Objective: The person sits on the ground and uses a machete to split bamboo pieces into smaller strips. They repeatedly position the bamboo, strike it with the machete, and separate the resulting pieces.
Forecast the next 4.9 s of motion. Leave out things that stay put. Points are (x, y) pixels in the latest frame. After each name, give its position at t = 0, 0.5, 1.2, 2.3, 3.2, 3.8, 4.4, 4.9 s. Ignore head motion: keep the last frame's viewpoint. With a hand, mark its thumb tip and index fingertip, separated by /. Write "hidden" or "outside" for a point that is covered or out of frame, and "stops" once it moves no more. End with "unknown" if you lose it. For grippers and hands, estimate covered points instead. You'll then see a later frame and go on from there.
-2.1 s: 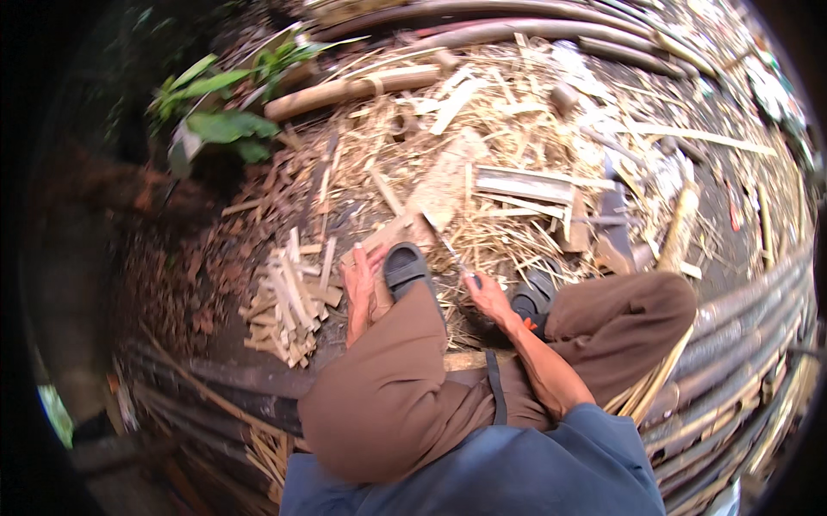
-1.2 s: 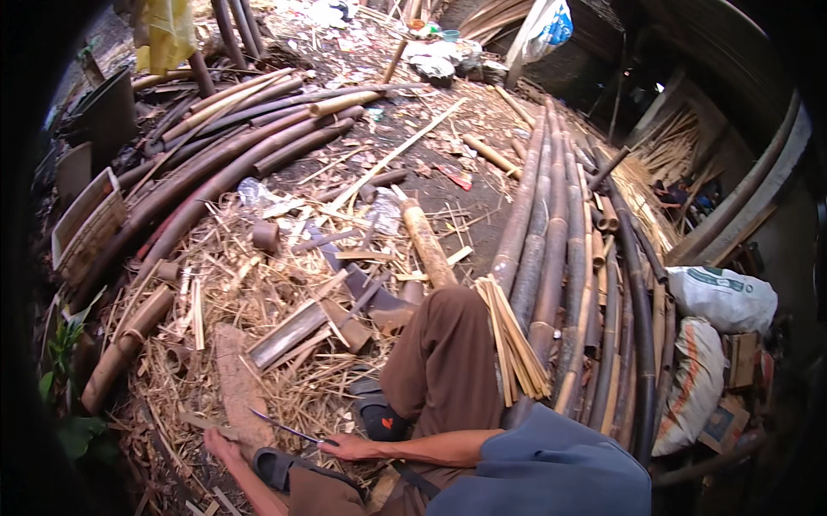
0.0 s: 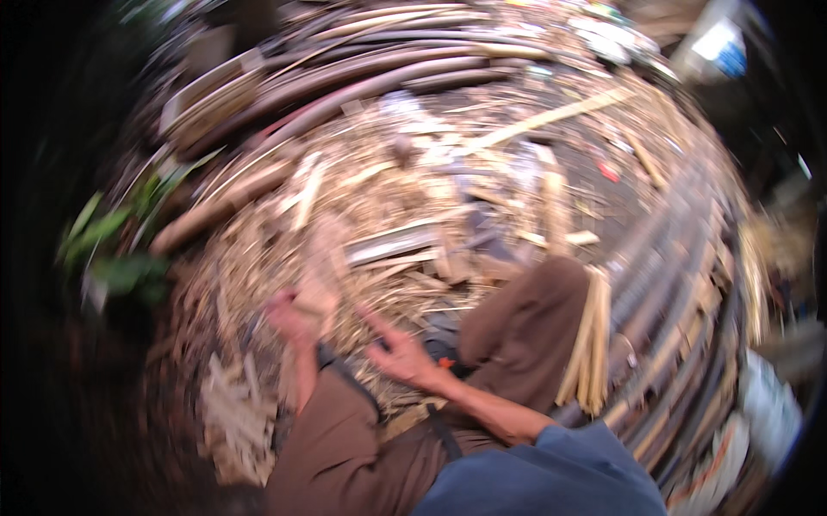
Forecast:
machete: (364, 316) (333, 286) (309, 293) (299, 283) (299, 290) (341, 283) (339, 288) (335, 302)
short flat bamboo strip: (297, 307) (297, 300) (313, 308) (314, 304) (308, 314) (322, 316) stops
left hand: (282, 294)/(288, 292) (293, 298)/(311, 299) (310, 303)/(330, 299) (309, 298)/(329, 298) (297, 310)/(301, 298) (353, 307)/(350, 315) (356, 316)/(343, 310) (358, 328)/(338, 317)
right hand: (369, 350)/(360, 313) (357, 312)/(354, 300) (333, 312)/(343, 335) (329, 314)/(323, 300) (325, 313)/(321, 293) (368, 333)/(372, 335) stops

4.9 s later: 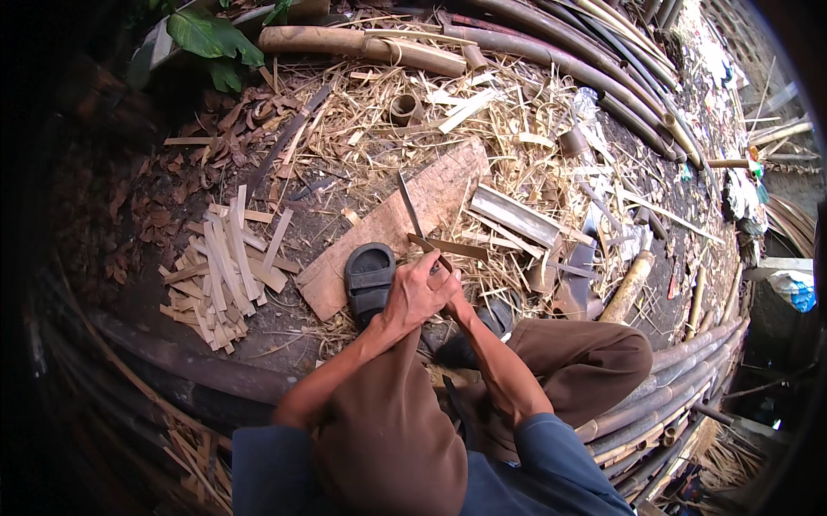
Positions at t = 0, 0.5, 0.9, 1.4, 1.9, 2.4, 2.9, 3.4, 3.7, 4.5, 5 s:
machete: (413, 219) (406, 215) (399, 210) (390, 208) (395, 230) (398, 231) (432, 259) (433, 259) (380, 258) (410, 255) (423, 260)
short flat bamboo strip: (447, 246) (458, 208) (454, 204) (451, 240) (408, 203) (416, 188) (361, 235) (347, 210) (366, 235) (266, 226) hidden
left hand: (459, 280)/(438, 251) (470, 215)/(471, 209) (470, 203)/(458, 208) (466, 244)/(448, 238) (429, 197)/(418, 204) (421, 183)/(410, 155) (346, 214)/(354, 220) (323, 193)/(335, 200) (357, 217)/(360, 229) (267, 217)/(274, 209) (282, 236)/(275, 230)
right hand: (421, 273)/(428, 276) (419, 264)/(423, 260) (421, 260)/(424, 257) (401, 262)/(408, 253) (408, 260)/(411, 257) (405, 264)/(410, 274) (434, 300)/(447, 278) (442, 295)/(447, 306) (407, 303)/(415, 308) (424, 291)/(430, 296) (435, 227)/(442, 212)

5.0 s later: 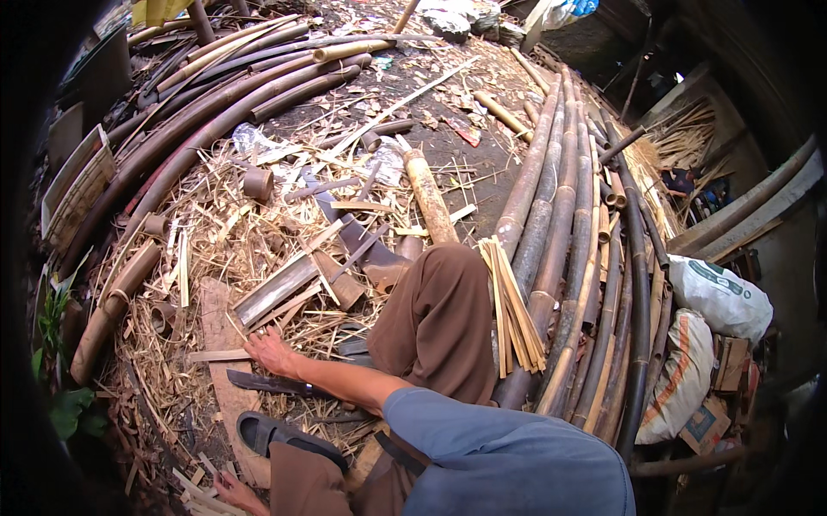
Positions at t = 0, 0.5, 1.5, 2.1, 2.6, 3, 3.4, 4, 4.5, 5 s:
thin pale bamboo slat: (222, 356) (256, 423) (241, 499) stops
dark split bamboo section: (275, 290) (275, 290) (275, 290) (282, 287) (222, 366) (179, 398) (180, 404) (201, 409) (185, 403) (206, 394)
left hand: (219, 470)/(215, 471) (175, 417)/(185, 414) (167, 488)/(171, 486) (231, 453)/(227, 448) (225, 377)/(234, 354) (192, 393)/(182, 408) (188, 397)/(180, 401) (184, 412)/(193, 404) (197, 403)/(188, 401) (201, 405)/(199, 403)
right hand: (257, 357)/(248, 343) (279, 431)/(270, 426) (297, 374)/(295, 371) (298, 273)/(300, 281) (220, 331)/(216, 338) (316, 387)/(304, 370) (305, 387)/(297, 372) (300, 403)/(298, 395) stops

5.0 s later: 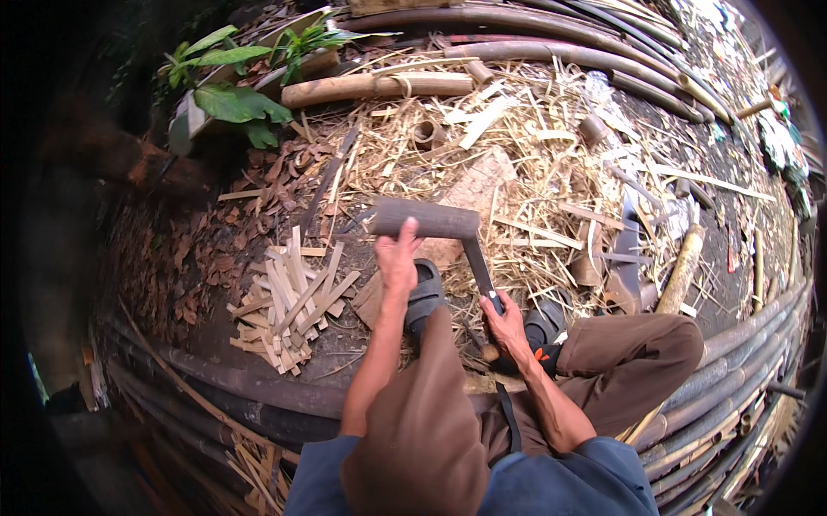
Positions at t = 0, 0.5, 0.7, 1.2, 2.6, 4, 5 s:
machete: (481, 273) (485, 188) (482, 189) (524, 241) (454, 205) (439, 215) (454, 207)
dark split bamboo section: (424, 219) (468, 250) (469, 250) (448, 232) (440, 230) stops
left hand: (411, 222)/(409, 218) (429, 247)/(445, 242) (430, 250)/(445, 246) (417, 233)/(420, 227) (451, 232)/(448, 219) (447, 238)/(442, 226) (453, 232)/(449, 226)
right hand: (481, 299)/(485, 300) (480, 258)/(501, 236) (480, 258)/(499, 237) (517, 265)/(518, 264) (478, 268)/(477, 252) (462, 272)/(468, 252) (471, 260)/(474, 243)

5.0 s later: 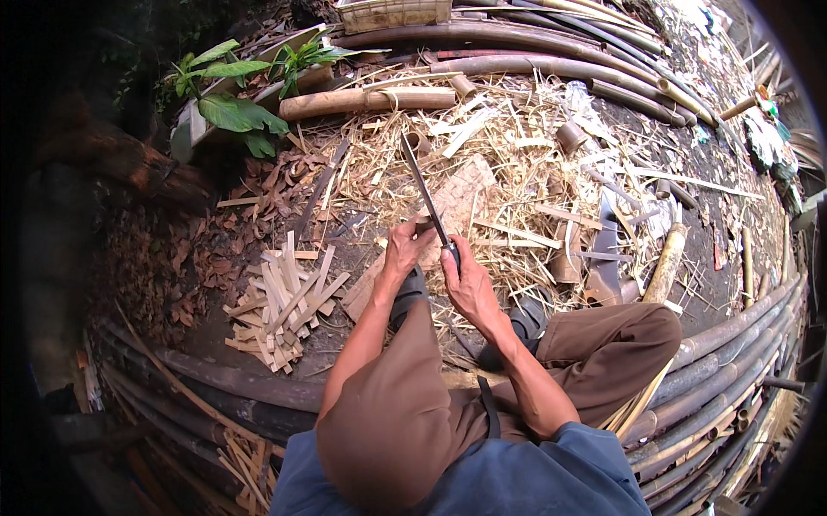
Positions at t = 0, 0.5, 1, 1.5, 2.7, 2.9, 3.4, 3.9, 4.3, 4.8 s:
machete: (429, 206) (434, 195) (433, 203) (441, 197) (434, 249) (432, 254) (454, 227) (370, 260) (512, 210) (395, 239)
dark split bamboo section: (421, 228) (429, 219) (430, 218) (427, 221) (412, 248) (435, 264) (413, 219) (386, 228) (366, 274) (390, 241)
left hand: (433, 233)/(430, 228) (441, 226)/(439, 213) (442, 230)/(443, 218) (440, 227)/(440, 218) (399, 247)/(393, 232) (427, 267)/(423, 248) (427, 247)/(419, 241) (373, 245)/(388, 253) (362, 301)/(372, 292) (392, 282)/(392, 276)
right hand: (446, 255)/(450, 240) (451, 259)/(459, 241) (460, 257)/(465, 245) (453, 259)/(451, 253) (447, 274)/(457, 270) (445, 283)/(455, 285) (461, 268)/(469, 263) (428, 273)/(433, 253) (499, 223)/(503, 223) (447, 258)/(456, 248)

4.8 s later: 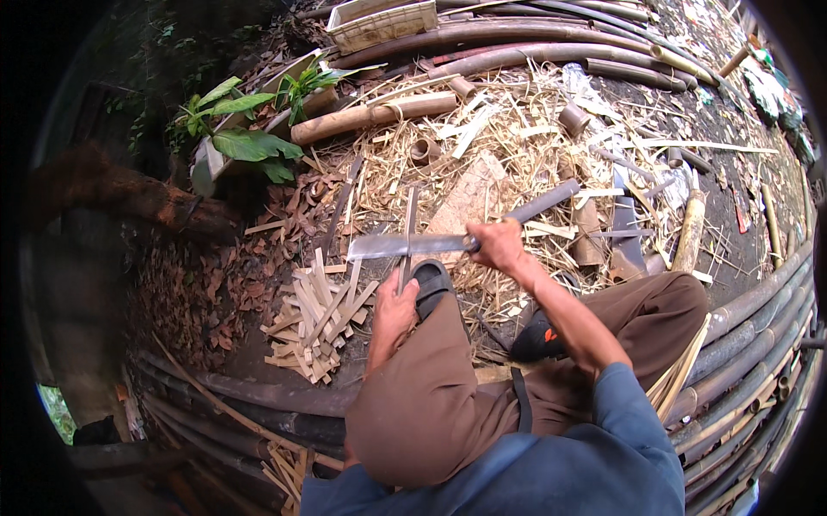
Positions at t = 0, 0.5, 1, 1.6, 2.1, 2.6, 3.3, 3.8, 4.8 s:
machete: (413, 244) (393, 215) (418, 202) (401, 231) (413, 223) (441, 190) (481, 203) (387, 263) (413, 244)
dark split bamboo section: (408, 245) (425, 284) (363, 237) (399, 255) (399, 252) (387, 255) (387, 263) (404, 249) (417, 238)
left hand: (414, 285)/(414, 278) (402, 291)/(422, 302) (379, 248)/(387, 241) (388, 273)/(401, 261) (406, 284)/(404, 269) (394, 278)/(393, 277) (390, 306)/(392, 298) (413, 286)/(415, 286) (388, 234)/(396, 241)
right hand: (465, 255)/(473, 245) (450, 236)/(459, 230) (439, 244)/(451, 244) (458, 247)/(465, 244) (468, 241)/(474, 235) (488, 228)/(494, 224) (476, 227)/(481, 217) (465, 243)/(469, 233) (447, 287)/(451, 277)

